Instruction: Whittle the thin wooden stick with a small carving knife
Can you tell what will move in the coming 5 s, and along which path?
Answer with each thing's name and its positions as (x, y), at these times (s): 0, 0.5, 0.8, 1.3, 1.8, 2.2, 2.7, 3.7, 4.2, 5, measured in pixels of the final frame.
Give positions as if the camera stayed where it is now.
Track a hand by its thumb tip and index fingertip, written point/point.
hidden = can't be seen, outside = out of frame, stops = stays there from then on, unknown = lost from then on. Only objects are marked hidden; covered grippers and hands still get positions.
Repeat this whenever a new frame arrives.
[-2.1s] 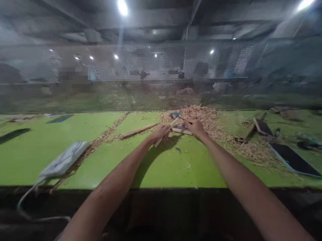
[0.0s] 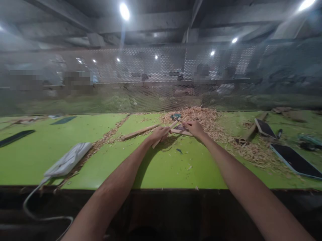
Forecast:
small carving knife: (182, 123) (185, 123) (187, 122) (192, 119) (183, 123) (183, 123) (184, 123) (188, 122) (196, 117) (181, 123)
right hand: (181, 123)/(180, 125) (184, 123)/(181, 124) (184, 123)/(183, 125) (187, 117)/(185, 120) (182, 122)/(180, 124) (183, 122)/(182, 125) (184, 122)/(182, 123) (183, 120)/(183, 122) (191, 113)/(191, 120) (180, 123)/(178, 123)

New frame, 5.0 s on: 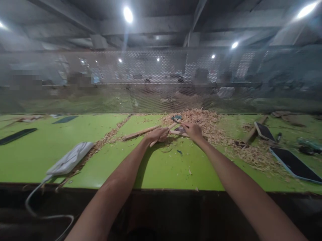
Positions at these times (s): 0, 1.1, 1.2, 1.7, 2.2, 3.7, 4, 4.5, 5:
small carving knife: (182, 125) (196, 124) (192, 121) (185, 124) (184, 124) (177, 124) (177, 124) (178, 125) (188, 122)
left hand: (173, 126)/(170, 135) (172, 130)/(169, 139) (172, 129)/(170, 138) (171, 127)/(169, 135) (171, 127)/(169, 135) (173, 130)/(169, 135) (173, 130)/(169, 135) (173, 131)/(168, 135) (174, 133)/(169, 138)
right hand: (180, 124)/(178, 125) (191, 120)/(191, 125) (189, 119)/(188, 124) (182, 123)/(180, 124) (183, 124)/(182, 124) (179, 125)/(175, 126) (178, 126)/(175, 126) (180, 126)/(176, 126) (189, 122)/(187, 125)

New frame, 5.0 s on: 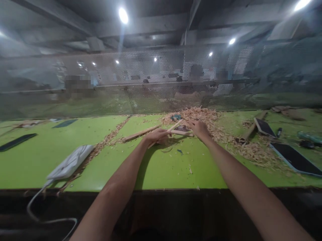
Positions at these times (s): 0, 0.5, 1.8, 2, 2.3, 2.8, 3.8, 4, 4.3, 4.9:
small carving knife: (188, 121) (182, 123) (192, 120) (177, 125) (179, 125) (181, 125) (192, 121) (178, 125) stops
right hand: (188, 121)/(187, 124) (181, 122)/(178, 121) (189, 119)/(185, 118) (179, 125)/(176, 125) (179, 125)/(176, 126) (183, 125)/(180, 124) (189, 119)/(186, 120) (178, 124)/(175, 126) stops

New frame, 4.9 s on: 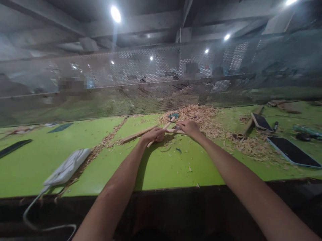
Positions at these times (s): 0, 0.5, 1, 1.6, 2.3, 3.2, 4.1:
small carving knife: (177, 123) (183, 121) (179, 121) (175, 122) (195, 118) (183, 121) hidden

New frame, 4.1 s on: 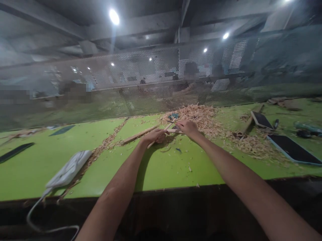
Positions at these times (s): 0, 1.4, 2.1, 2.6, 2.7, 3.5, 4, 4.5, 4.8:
small carving knife: hidden (187, 121) (179, 123) (186, 121) (188, 121) (178, 122) (180, 122) (192, 119) (179, 122)

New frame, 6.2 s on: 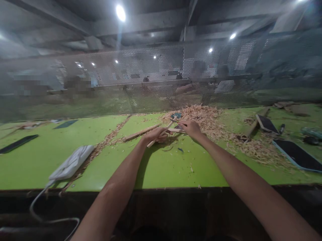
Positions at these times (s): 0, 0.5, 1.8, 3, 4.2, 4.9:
small carving knife: (178, 123) (182, 122) (183, 120) (174, 125) (193, 121) (179, 122)
right hand: (177, 123)/(175, 125) (182, 123)/(178, 123) (182, 121)/(180, 121) (176, 124)/(173, 126) (189, 119)/(187, 123) (179, 123)/(176, 125)

